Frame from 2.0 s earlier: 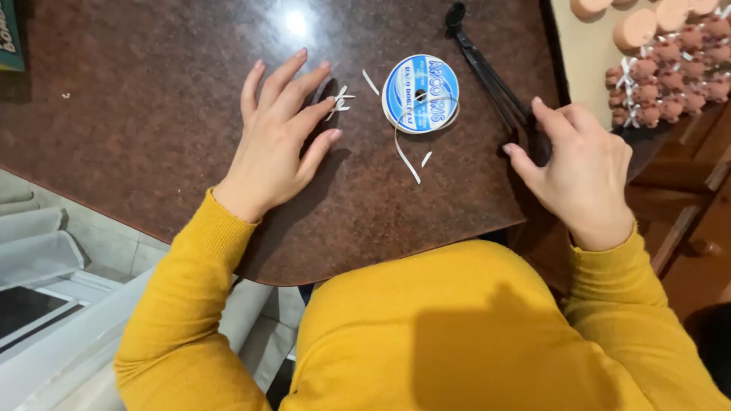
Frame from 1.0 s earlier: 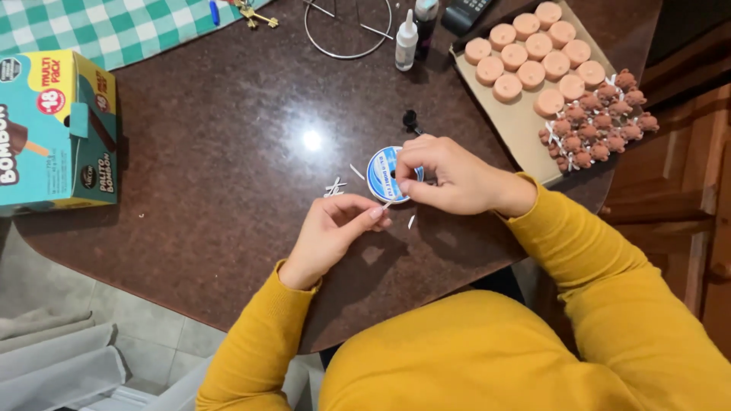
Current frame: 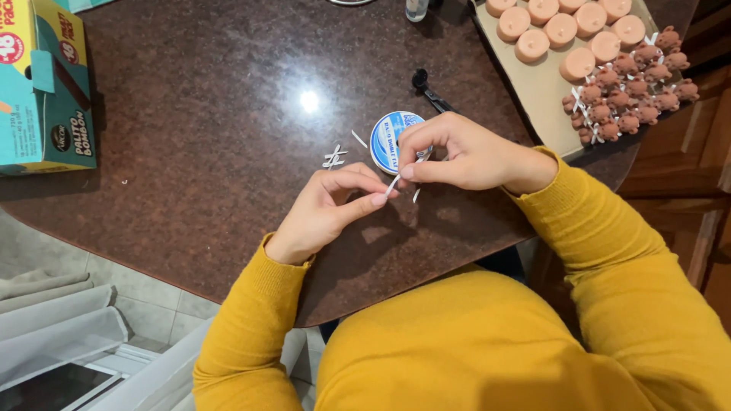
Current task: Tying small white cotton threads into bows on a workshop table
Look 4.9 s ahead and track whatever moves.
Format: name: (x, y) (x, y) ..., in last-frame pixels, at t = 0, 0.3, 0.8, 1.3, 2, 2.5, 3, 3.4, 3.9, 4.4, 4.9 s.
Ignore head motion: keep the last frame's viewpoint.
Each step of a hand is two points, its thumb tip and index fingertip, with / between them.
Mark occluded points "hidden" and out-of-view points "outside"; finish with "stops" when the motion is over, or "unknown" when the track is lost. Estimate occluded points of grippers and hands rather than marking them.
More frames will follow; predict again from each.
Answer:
thin white ribbon: (393, 185) (385, 172) (383, 185) (384, 191) (391, 186) (378, 172) (374, 176) (374, 176) (374, 182) (378, 197) (377, 183)
left hand: (390, 199)/(395, 190) (382, 189)/(382, 167) (387, 192)/(389, 173) (392, 202)/(387, 185) (384, 202)/(381, 196) (378, 185)/(376, 178) (376, 176)/(371, 175) (368, 176)/(370, 176) (369, 177)/(369, 184) (380, 194)/(377, 189) (373, 187)/(373, 183)
right hand: (398, 177)/(407, 186) (397, 183)/(391, 183) (383, 203)/(385, 196) (386, 204)/(393, 203) (398, 189)/(388, 181) (384, 183)/(377, 168) (378, 180)/(382, 174) (380, 168)/(383, 172) (374, 186)/(383, 184) (376, 201)/(384, 196) (375, 187)/(382, 187)

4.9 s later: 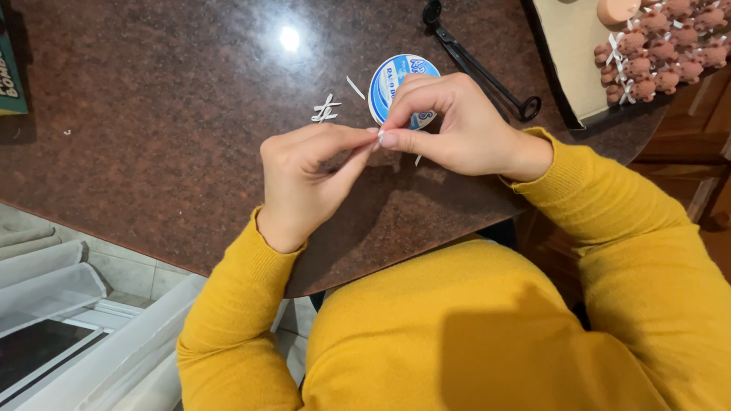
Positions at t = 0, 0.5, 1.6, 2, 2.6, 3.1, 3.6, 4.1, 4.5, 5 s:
thin white ribbon: (380, 136) (375, 128) (379, 127) (378, 126) (371, 134) (378, 144) (380, 156) (377, 157) (375, 156) (379, 149)
left hand: (376, 142)/(377, 137) (371, 133)/(363, 122) (379, 134)/(379, 146) (379, 132)/(374, 138) (376, 141)/(367, 149) (378, 145)/(375, 151) (377, 153)/(381, 158) (379, 161)/(377, 158) (381, 163)/(375, 160) (378, 154)/(372, 157)
right hand: (378, 142)/(386, 141) (375, 128)/(387, 133) (379, 125)/(390, 127) (377, 129)/(386, 131) (372, 137)/(380, 138) (377, 141)/(380, 137) (395, 151)/(381, 142) (397, 148)/(380, 147) (392, 153)/(379, 147) (376, 150)/(380, 143)

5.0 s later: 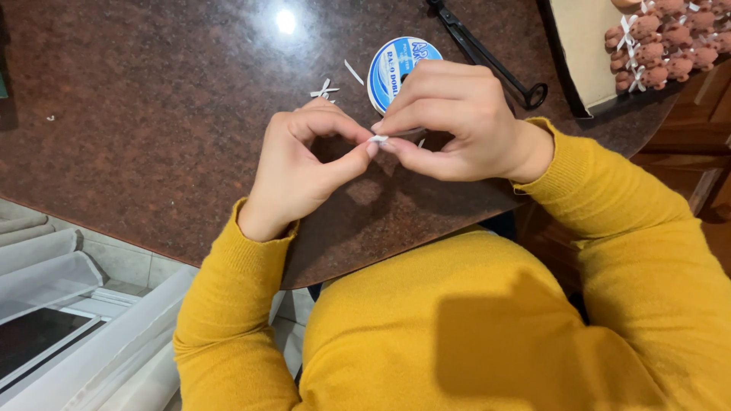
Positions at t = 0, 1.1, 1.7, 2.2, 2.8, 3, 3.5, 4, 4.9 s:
thin white ribbon: (378, 139) (370, 129) (377, 127) (379, 126) (373, 127) (380, 130) (383, 123) (383, 111) (386, 105)
left hand: (378, 144)/(371, 148) (374, 128)/(373, 132) (374, 133)/(370, 135) (384, 128)/(375, 123) (370, 132)/(365, 135) (375, 142)/(370, 146) (371, 118)/(365, 128) (370, 124)/(368, 123) (374, 127)/(369, 104)
right hand: (376, 140)/(379, 133) (374, 131)/(382, 127) (383, 119)/(394, 123) (385, 120)/(398, 120) (384, 118)/(391, 117) (389, 110)/(398, 112) (387, 129)/(385, 103) (379, 116)/(379, 110) (384, 112)/(393, 107)

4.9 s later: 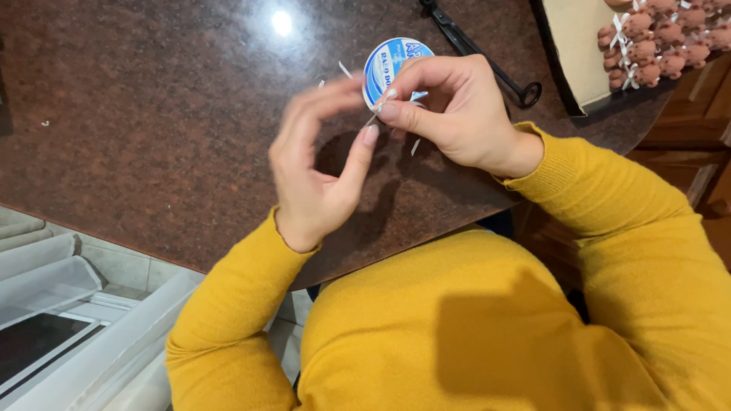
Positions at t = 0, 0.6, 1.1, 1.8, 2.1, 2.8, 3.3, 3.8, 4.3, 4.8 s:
thin white ribbon: (382, 105) (379, 114) (370, 121) (374, 112) (377, 108) (383, 111) (384, 116) (383, 121) (387, 126) (382, 135)
left hand: (370, 127)/(365, 104) (363, 123)/(369, 111) (446, 257)/(473, 221) (404, 100)/(378, 102) (322, 13)/(313, 7) (358, 108)/(368, 98) (372, 130)/(381, 126) (375, 137)/(376, 127) (373, 132)/(376, 135) (367, 130)/(365, 136)
right hand: (379, 111)/(389, 106) (378, 124)/(386, 122) (375, 120)/(384, 120) (382, 106)/(399, 115) (384, 110)/(384, 105) (388, 113)/(389, 110) (387, 121)/(391, 121) (383, 128)/(388, 123) (380, 129)/(385, 127) (382, 124)/(380, 126)

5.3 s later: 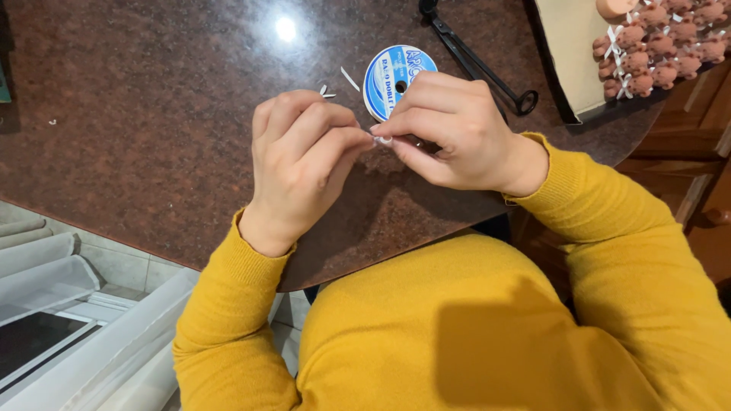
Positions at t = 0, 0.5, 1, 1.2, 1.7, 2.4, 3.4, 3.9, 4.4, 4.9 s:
thin white ribbon: (383, 140) (384, 140) (383, 140) (383, 140) (388, 154) (381, 124) (383, 117) (369, 111) (368, 112) (372, 119)
left hand: (369, 129)/(363, 138) (374, 134)/(361, 141) (371, 134)/(365, 141) (372, 134)/(363, 139) (376, 154)/(369, 157) (374, 134)/(371, 142) (367, 130)/(363, 120) (349, 116)/(354, 117) (357, 118)/(358, 114) (364, 123)/(367, 122)
right hand: (382, 129)/(377, 130) (383, 127)/(381, 129) (381, 127)/(381, 129) (381, 128)/(381, 129) (382, 155)/(386, 154) (382, 126)/(387, 125) (381, 120)/(382, 119) (379, 114)/(379, 107) (380, 117)/(375, 100) (371, 114)/(377, 111)

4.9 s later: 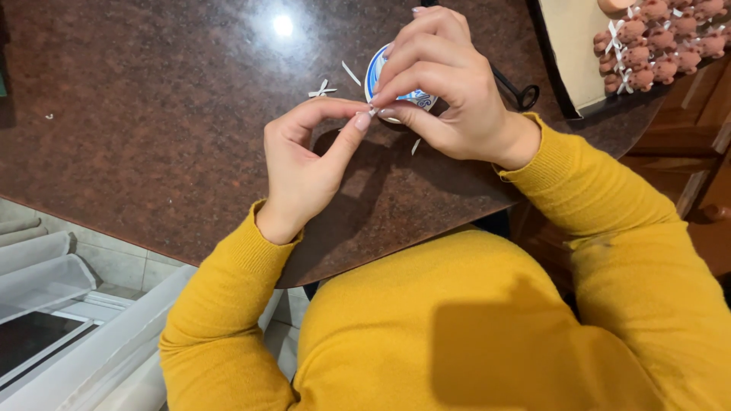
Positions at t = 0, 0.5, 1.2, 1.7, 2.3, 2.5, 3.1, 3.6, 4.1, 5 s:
thin white ribbon: (373, 111) (371, 108) (360, 98) (366, 100) (375, 116) (373, 110) (371, 117) (376, 114) (383, 122) (367, 134)
left hand: (365, 115)/(369, 114) (355, 107)/(359, 112) (342, 94)/(346, 101) (350, 100)/(353, 102) (363, 123)/(363, 118) (365, 126)/(362, 118) (354, 124)/(352, 122) (366, 129)/(368, 126) (368, 146)/(369, 142) (367, 135)/(365, 125)
right hand: (373, 106)/(379, 103) (380, 101)/(386, 104) (526, 337)/(468, 251) (376, 336)/(332, 295) (368, 127)/(370, 116) (370, 123)/(375, 112) (367, 132)/(365, 113) (373, 118)/(373, 116) (380, 123)/(383, 126) (371, 134)/(371, 132)

